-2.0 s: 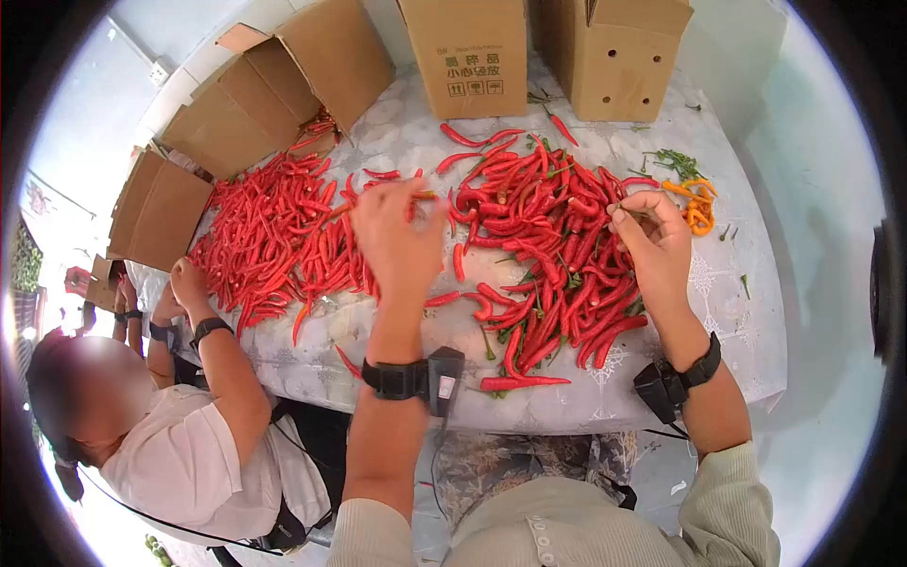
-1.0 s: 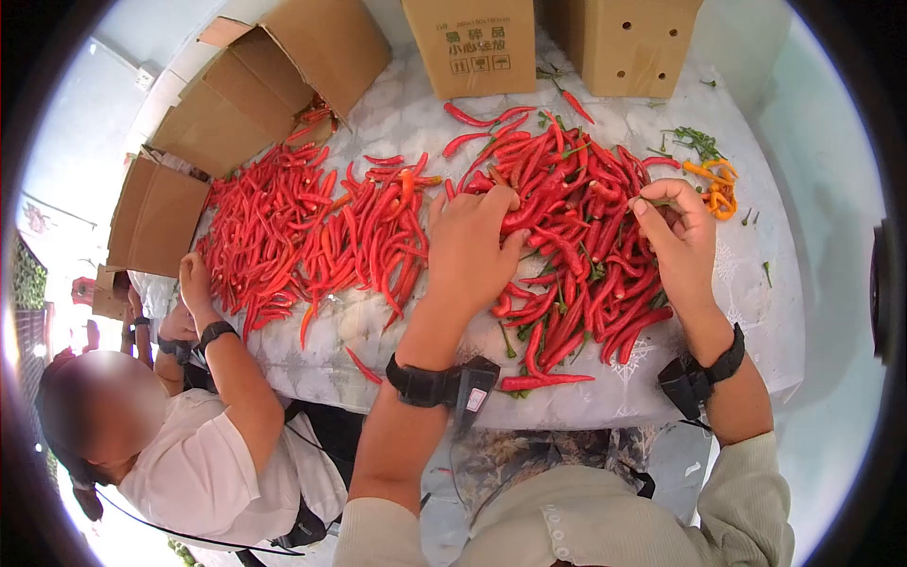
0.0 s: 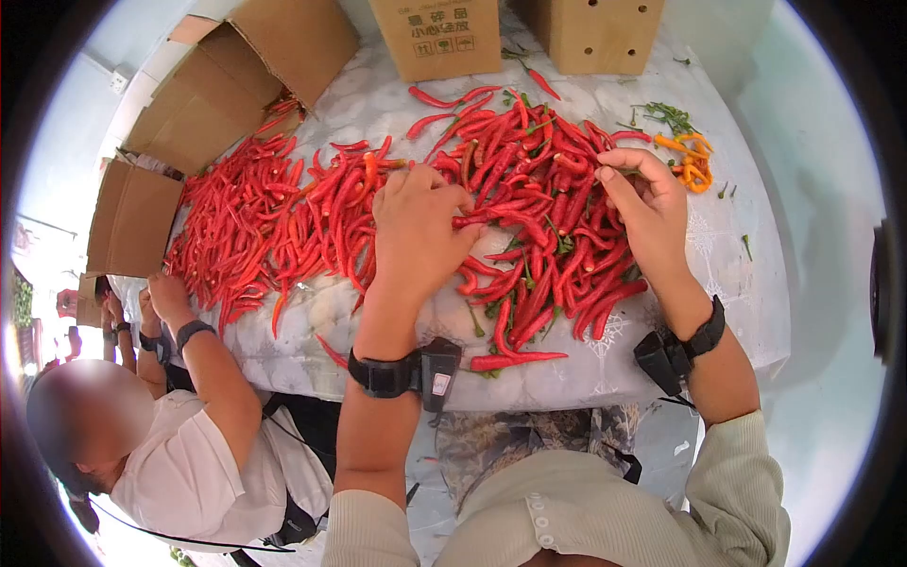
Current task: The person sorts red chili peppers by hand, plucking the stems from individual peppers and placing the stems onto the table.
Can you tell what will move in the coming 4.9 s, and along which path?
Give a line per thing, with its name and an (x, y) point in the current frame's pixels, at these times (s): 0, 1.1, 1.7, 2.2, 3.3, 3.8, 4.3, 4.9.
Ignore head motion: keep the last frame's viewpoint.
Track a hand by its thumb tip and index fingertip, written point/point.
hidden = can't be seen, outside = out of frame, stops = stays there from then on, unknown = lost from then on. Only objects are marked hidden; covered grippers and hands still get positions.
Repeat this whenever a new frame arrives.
left hand: (477, 232)/(463, 204) (452, 190)/(432, 176) (376, 174)/(361, 167) (489, 219)/(485, 199) (500, 211)/(480, 205) (532, 200)/(519, 188) (545, 217)/(540, 193) (533, 219)/(535, 201)
right hand: (604, 174)/(600, 161) (608, 170)/(606, 158) (606, 171)/(603, 160) (603, 173)/(601, 161) (636, 156)/(638, 135) (552, 219)/(562, 192) (563, 215)/(567, 202) (567, 218)/(567, 206)

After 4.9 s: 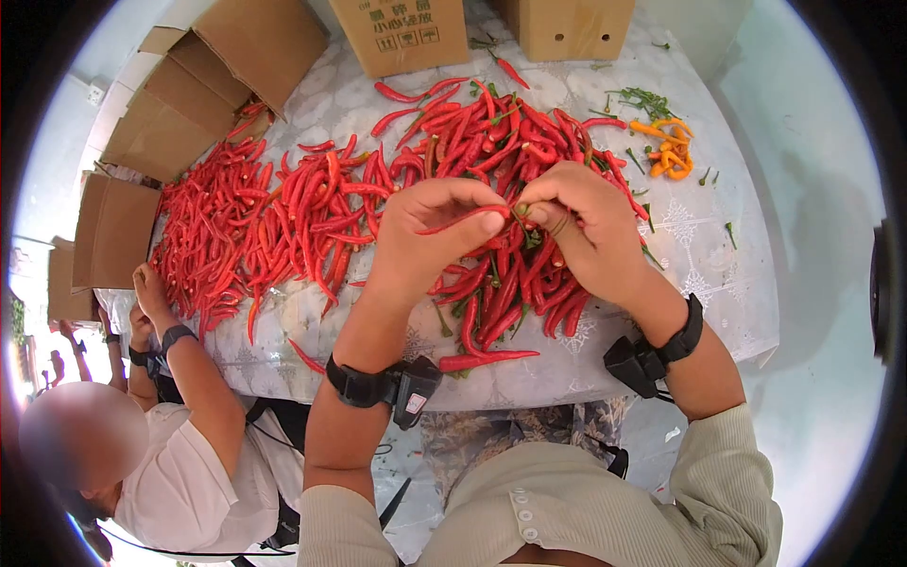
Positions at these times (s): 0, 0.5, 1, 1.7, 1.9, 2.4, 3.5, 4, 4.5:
curved red chili pepper: hidden hidden hidden (461, 176) (473, 183) (460, 180) (453, 188) (407, 173) (464, 196)
green chili stem: hidden hidden hidden hidden hidden (513, 196) (503, 224) hidden hidden
left hand: (492, 217)/(494, 197) (302, 192)/(261, 164) (476, 224)/(459, 214) (455, 181)/(456, 184) (462, 182)/(465, 186) (482, 193)/(485, 185) (482, 205)/(492, 211) (423, 187)/(432, 184) (493, 202)/(488, 200)
right hand: (529, 213)/(528, 201) (617, 140)/(620, 122) (525, 203)/(524, 187) (503, 229)/(505, 202) (501, 236)/(504, 202) (512, 212)/(518, 194) (512, 229)/(511, 214) (619, 126)/(638, 112) (510, 228)/(522, 211)

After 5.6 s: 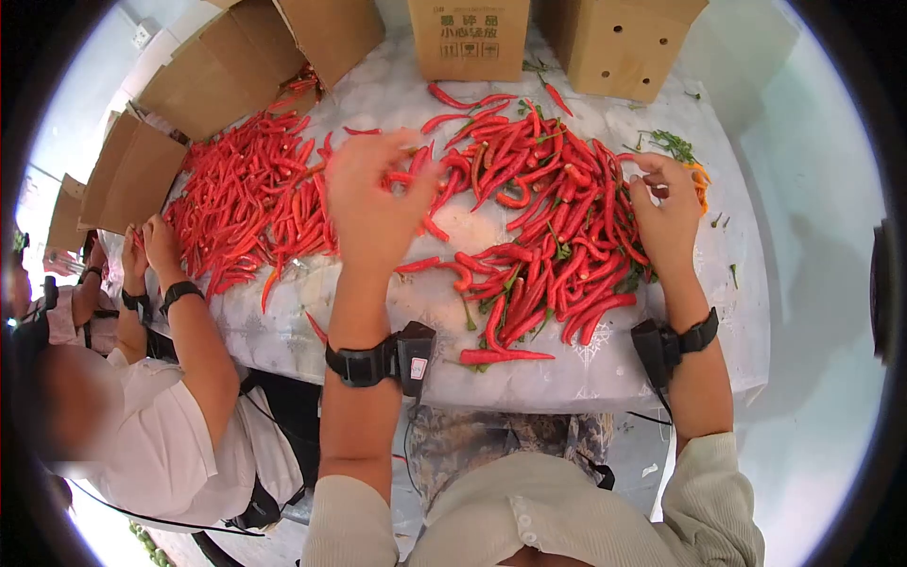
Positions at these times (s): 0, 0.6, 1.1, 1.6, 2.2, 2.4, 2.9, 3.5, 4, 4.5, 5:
small bunch of curved red chilies: (461, 266) (461, 266) (463, 266) (459, 247) hidden hidden hidden hidden hidden hidden hidden
tapered red chili pepper: hidden hidden hidden hidden hidden hidden (545, 187) (515, 203) (517, 213) (520, 219) (522, 218)
green chili stem: hidden hidden hidden hidden hidden hidden (543, 227) (558, 220) (557, 231) (557, 247) (584, 206)
left hand: (434, 179)/(419, 144) (424, 185)/(414, 166) (452, 298)/(460, 250) (449, 263)/(445, 239) (494, 230)/(487, 219) (513, 241)/(505, 230) (532, 217)/(530, 214) (545, 222)/(542, 209) (544, 235)/(543, 223) (543, 242)/(543, 233) (537, 237)/(539, 235)
right hand: (638, 179)/(640, 159) (518, 297)/(514, 274) (525, 276)/(535, 265) (520, 294)/(521, 273) (543, 249)/(551, 239) (544, 243)/(553, 235) (547, 242)/(558, 211) (561, 232)/(567, 215) (561, 242)/(568, 233) (560, 253)/(566, 238) (586, 213)/(587, 202)

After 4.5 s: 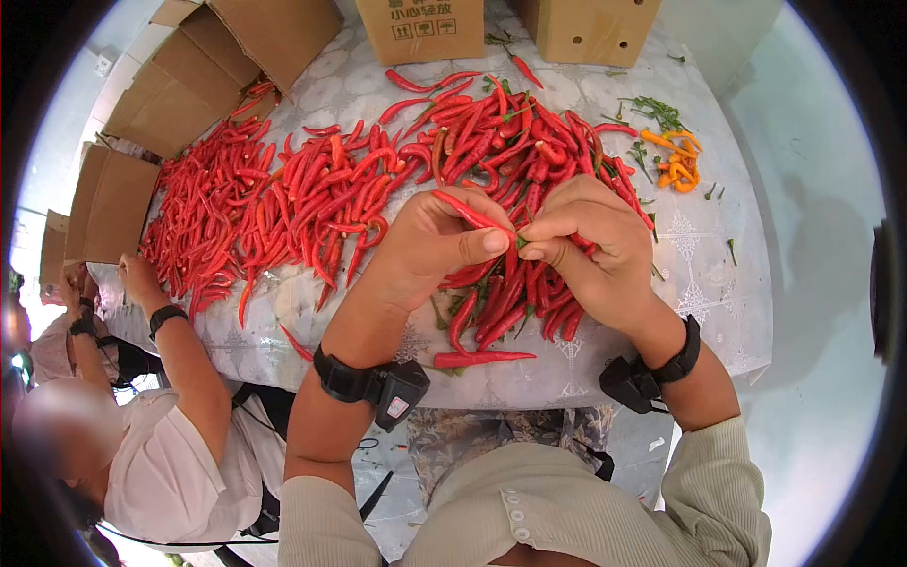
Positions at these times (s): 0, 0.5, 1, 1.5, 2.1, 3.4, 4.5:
green chili stem: (522, 242) (551, 193) hidden hidden hidden hidden hidden
left hand: (501, 240)/(504, 228) (494, 235)/(499, 231) (343, 142)/(324, 176) (428, 170)/(421, 173) (479, 280)/(468, 256) (463, 261)/(463, 238) (460, 270)/(446, 254)
right hand: (526, 249)/(530, 233) (554, 201)/(555, 187) (617, 150)/(618, 132) (547, 196)/(524, 176) (558, 204)/(539, 186) (524, 233)/(525, 215) (532, 261)/(513, 255)

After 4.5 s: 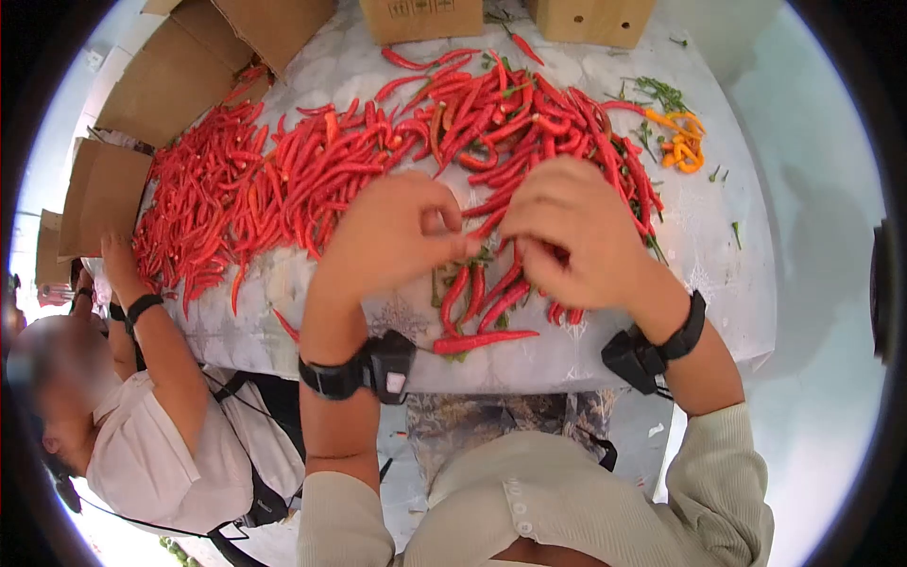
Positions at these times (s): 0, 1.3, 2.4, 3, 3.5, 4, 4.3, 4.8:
small bunch of red chilies: hidden (450, 247) (443, 197) (286, 135) hidden hidden hidden hidden
red chili pepper: hidden (561, 172) (515, 158) hidden hidden hidden hidden hidden
left hand: (460, 247)/(445, 231) (444, 266)/(428, 243) (470, 167)/(469, 171) (316, 117)/(292, 123) (374, 124)/(347, 106) (519, 215)/(503, 184) (520, 222)/(511, 192) (528, 228)/(516, 199)
right hand: (537, 236)/(517, 229) (574, 141)/(579, 135) (551, 164)/(567, 152) (543, 244)/(547, 213) (551, 228)/(529, 194) (539, 213)/(524, 183) (543, 197)/(545, 173) (542, 203)/(548, 197)

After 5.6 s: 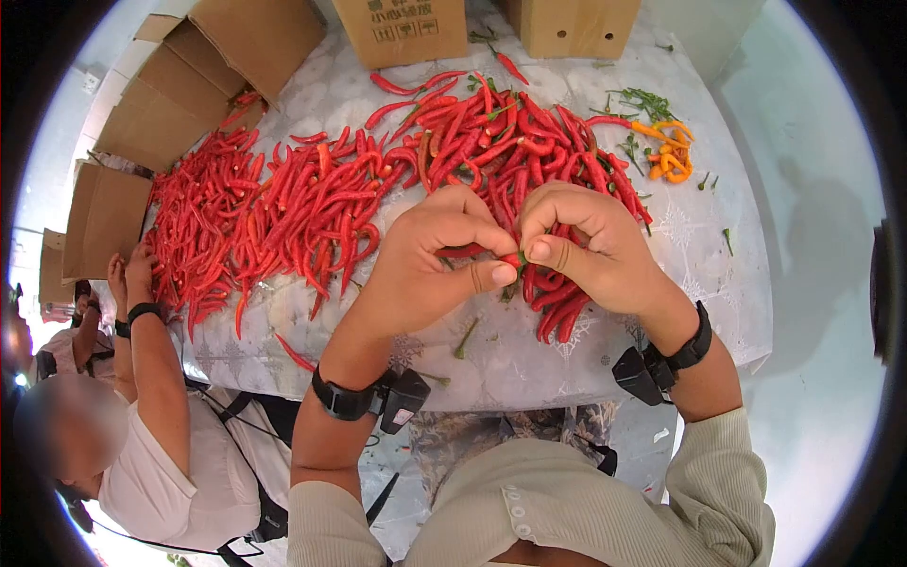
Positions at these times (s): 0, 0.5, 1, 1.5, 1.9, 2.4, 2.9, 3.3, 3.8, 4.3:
small red chili pepper: (502, 259) (498, 239) (503, 234) (507, 243) (508, 237) (499, 235) (479, 211) (424, 173) (454, 210) (358, 171)
green chili stem: (522, 259) (516, 233) (517, 231) (519, 230) (520, 228) (510, 224) hidden hidden hidden hidden
plump red chili pepper: hidden hidden hidden hidden hidden hidden hidden (621, 167) (517, 215) (378, 146)
left hand: (513, 280)/(508, 253) (510, 252)/(498, 234) (508, 252)/(503, 231) (514, 255)/(512, 241) (507, 246)/(514, 236) (501, 235)/(509, 235) (474, 214)/(482, 207) (431, 179)/(438, 162) (515, 252)/(487, 219) (398, 169)/(370, 164)
right hand: (524, 248)/(531, 248) (524, 241)/(520, 224) (528, 236)/(523, 219) (535, 238)/(532, 230) (531, 224)/(528, 222) (525, 235)/(521, 224) (630, 130)/(626, 122) (598, 166)/(613, 166) (519, 227)/(522, 205) (533, 210)/(547, 198)

